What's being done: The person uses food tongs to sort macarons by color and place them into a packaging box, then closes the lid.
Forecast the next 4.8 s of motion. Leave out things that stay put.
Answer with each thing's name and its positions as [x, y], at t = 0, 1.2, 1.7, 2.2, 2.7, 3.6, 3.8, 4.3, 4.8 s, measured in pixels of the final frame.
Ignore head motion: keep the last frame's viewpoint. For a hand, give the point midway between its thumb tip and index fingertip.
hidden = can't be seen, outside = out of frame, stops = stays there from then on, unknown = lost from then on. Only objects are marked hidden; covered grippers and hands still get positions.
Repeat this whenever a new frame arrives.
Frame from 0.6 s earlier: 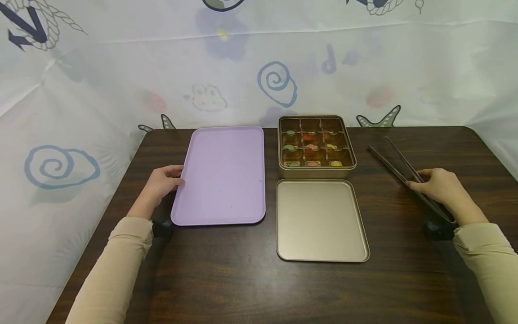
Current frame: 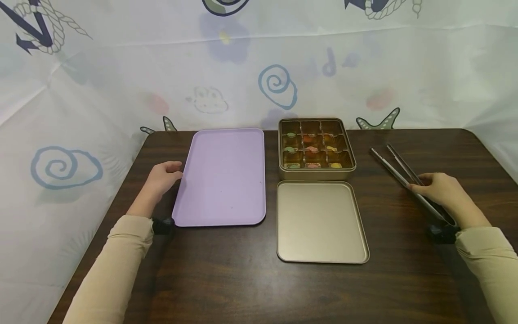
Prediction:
gold square tin lid: [321, 221] [321, 221] [320, 222] [327, 200] [321, 152] [313, 129] [312, 134] [315, 140] [316, 141]
left hand: [175, 168] [268, 213] [265, 219] [267, 196] [265, 154] [279, 133] [285, 146] [289, 152] [289, 153]
right hand: [408, 179] [351, 222] [354, 228] [364, 201] [360, 156] [335, 127] [327, 142] [330, 146] [330, 147]

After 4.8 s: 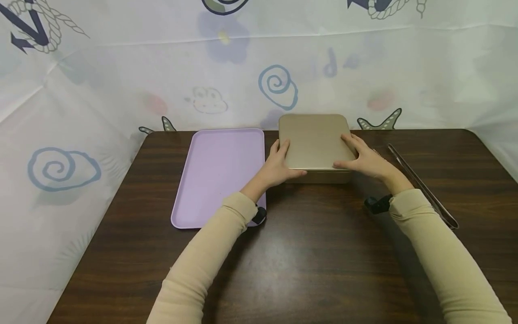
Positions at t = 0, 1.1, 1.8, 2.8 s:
left hand: [290, 155] [279, 142] stops
right hand: [331, 148] [330, 141] [327, 138] [327, 139]

